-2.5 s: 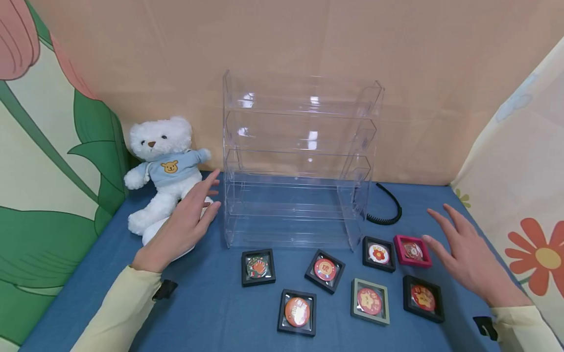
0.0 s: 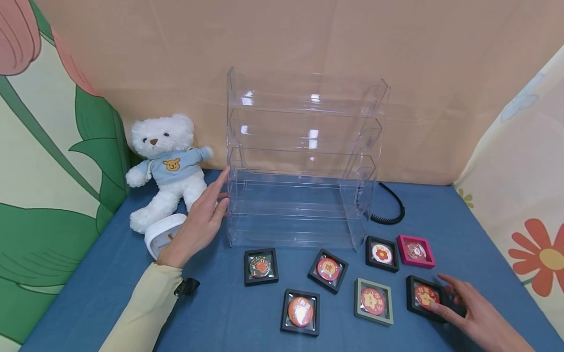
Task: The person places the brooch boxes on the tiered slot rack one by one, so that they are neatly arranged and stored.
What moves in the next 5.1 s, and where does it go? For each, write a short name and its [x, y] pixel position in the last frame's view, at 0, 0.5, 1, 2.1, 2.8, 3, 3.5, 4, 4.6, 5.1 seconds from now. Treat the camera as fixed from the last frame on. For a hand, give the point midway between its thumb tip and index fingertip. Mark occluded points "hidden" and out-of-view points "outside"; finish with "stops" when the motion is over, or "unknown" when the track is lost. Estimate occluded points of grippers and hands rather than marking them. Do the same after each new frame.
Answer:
black brooch box with red star badge: [426, 298] [427, 298] [427, 298] [433, 302] [434, 304] [436, 301] [421, 294] [392, 282] [371, 264] [356, 248]
right hand: [430, 290] [426, 296] [429, 298] [438, 306] [445, 301] [449, 300] [433, 295] [405, 285] [382, 266] [368, 248]

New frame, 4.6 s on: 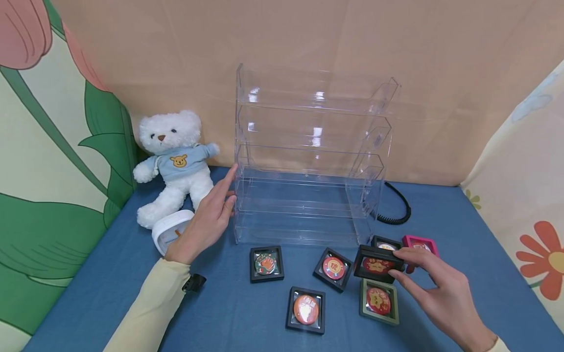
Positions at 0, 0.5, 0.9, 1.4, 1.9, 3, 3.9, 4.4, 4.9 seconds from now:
black brooch box with red star badge: [379, 264] [364, 247] [346, 233] [322, 217] [313, 203] [293, 178] [280, 164] [278, 155] [273, 153]
right hand: [389, 266] [375, 248] [357, 234] [333, 217] [323, 202] [303, 175] [289, 159] [286, 152] [280, 150]

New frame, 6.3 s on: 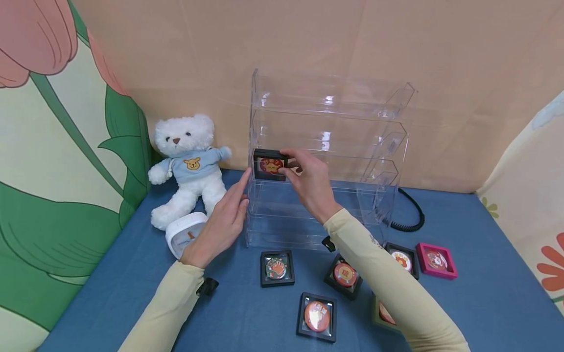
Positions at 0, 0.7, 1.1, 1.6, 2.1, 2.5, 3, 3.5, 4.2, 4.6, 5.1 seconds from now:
right hand: [276, 161] [286, 162] [302, 168] [320, 180] [343, 190] [360, 201] [384, 214] [410, 227] [438, 243] [443, 252] [443, 258]

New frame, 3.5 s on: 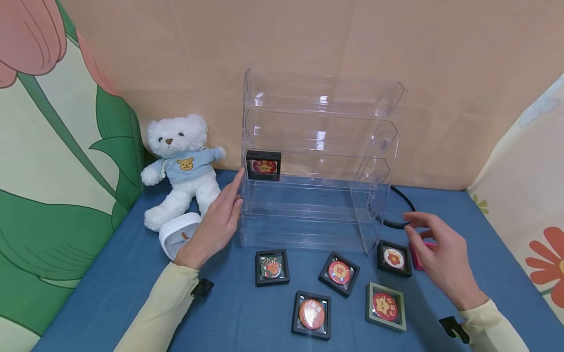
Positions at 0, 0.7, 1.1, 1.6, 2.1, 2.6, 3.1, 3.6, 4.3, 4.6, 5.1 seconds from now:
pink brooch box: [423, 255] [423, 255] [423, 255] [428, 256] [428, 255] [430, 256] [433, 256] [435, 259] stops
right hand: [401, 224] [429, 239] [434, 247] [434, 254] [432, 254] [434, 254] [437, 256] [441, 258] [446, 257] stops

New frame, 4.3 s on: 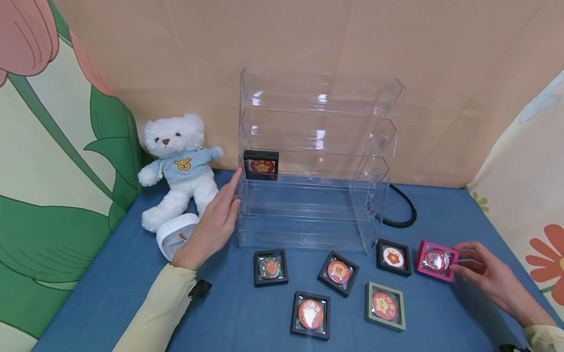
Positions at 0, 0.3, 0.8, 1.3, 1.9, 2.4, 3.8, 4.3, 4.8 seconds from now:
pink brooch box: [437, 261] [437, 262] [435, 262] [435, 255] [420, 252] [403, 247] [373, 228] [363, 219] [355, 210]
right hand: [446, 256] [447, 257] [445, 258] [448, 252] [435, 250] [419, 247] [390, 229] [378, 220] [371, 211]

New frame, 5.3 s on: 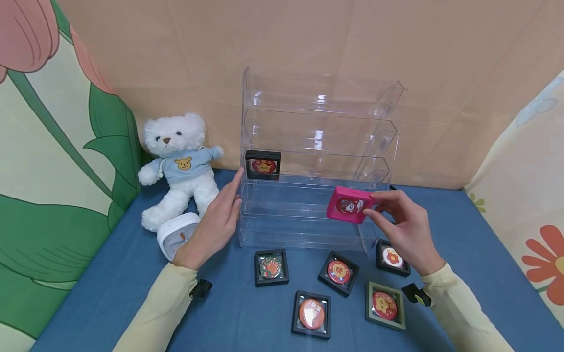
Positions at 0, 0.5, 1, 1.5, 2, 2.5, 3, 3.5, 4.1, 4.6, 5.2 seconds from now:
pink brooch box: [350, 205] [342, 201] [329, 192] [321, 186] [315, 178] [310, 167] [304, 161] [300, 160] [297, 165] stops
right hand: [365, 206] [358, 200] [345, 191] [335, 184] [329, 176] [323, 166] [317, 159] [312, 158] [307, 162] [305, 163] [315, 162]

